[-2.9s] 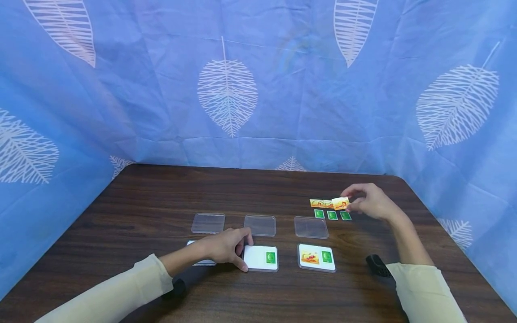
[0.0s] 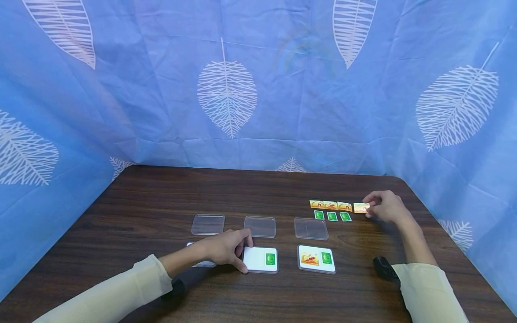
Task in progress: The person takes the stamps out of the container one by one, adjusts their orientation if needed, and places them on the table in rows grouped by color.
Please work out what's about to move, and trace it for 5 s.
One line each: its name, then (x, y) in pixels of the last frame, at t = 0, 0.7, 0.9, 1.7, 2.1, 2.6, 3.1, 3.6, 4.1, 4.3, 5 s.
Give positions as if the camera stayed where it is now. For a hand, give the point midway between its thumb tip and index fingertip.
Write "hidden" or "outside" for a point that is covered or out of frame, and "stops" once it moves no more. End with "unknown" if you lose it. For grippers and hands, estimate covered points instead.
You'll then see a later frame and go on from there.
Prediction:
right hand: (374, 208) (375, 207) (375, 206) (348, 204) (320, 212) (303, 222) (291, 234) (284, 245) (279, 257) stops

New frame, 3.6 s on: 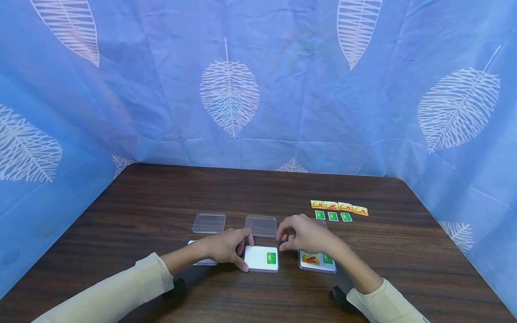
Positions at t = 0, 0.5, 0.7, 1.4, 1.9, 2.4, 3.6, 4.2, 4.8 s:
small green stamp: (271, 258) (271, 258) (272, 258) (271, 258) (271, 261) (272, 261) (286, 239) (295, 231) (301, 227)
right hand: (285, 244) (280, 256) (280, 257) (281, 257) (280, 255) (281, 255) (296, 237) (306, 229) (310, 227)

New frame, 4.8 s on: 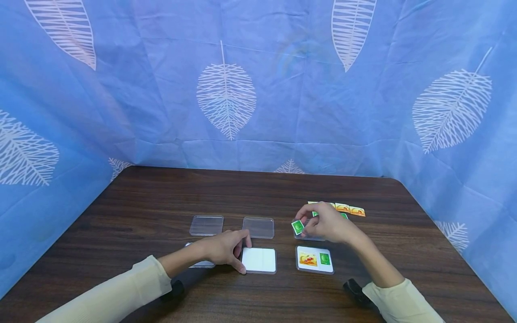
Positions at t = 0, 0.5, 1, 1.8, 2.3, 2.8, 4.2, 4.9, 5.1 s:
small green stamp: (298, 228) (302, 224) (306, 223) (316, 221) (322, 219) (333, 216) (353, 216) (354, 219) (354, 221)
right hand: (307, 228) (311, 225) (314, 223) (325, 220) (331, 218) (343, 215) (362, 216) stops

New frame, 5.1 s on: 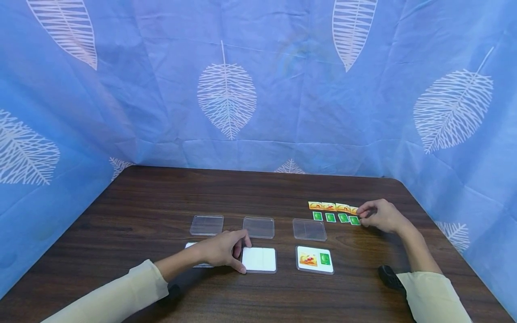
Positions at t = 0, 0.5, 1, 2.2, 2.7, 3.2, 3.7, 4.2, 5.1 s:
left hand: (254, 260) (254, 259) (260, 253) (309, 257) stops
right hand: (365, 219) (363, 216) (358, 212) (341, 213) (336, 215) (326, 232) (320, 247) (318, 256) (317, 260)

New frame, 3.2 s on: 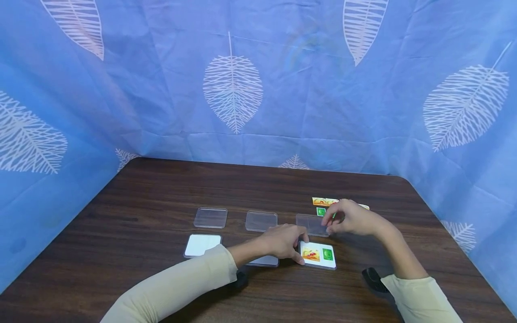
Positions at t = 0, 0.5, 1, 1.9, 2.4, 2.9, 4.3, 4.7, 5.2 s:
orange and yellow stamp: (311, 255) (311, 255) (311, 255) (311, 255) (311, 255) (312, 253) (328, 221) (331, 217) (337, 217)
right hand: (331, 229) (323, 243) (321, 252) (321, 256) (322, 256) (325, 250) (337, 220) (340, 218) (345, 219)

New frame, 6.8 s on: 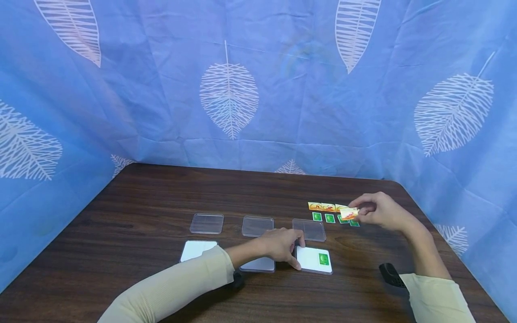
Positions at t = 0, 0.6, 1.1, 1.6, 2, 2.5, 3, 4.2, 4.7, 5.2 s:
orange and yellow stamp: (349, 214) (358, 213) (365, 216) (371, 215) (375, 216) (375, 216) (374, 217) (372, 218) (370, 216) (368, 214)
right hand: (360, 214) (368, 215) (376, 217) (379, 216) (384, 215) (383, 216) (385, 217) (382, 213) (381, 213) (375, 215)

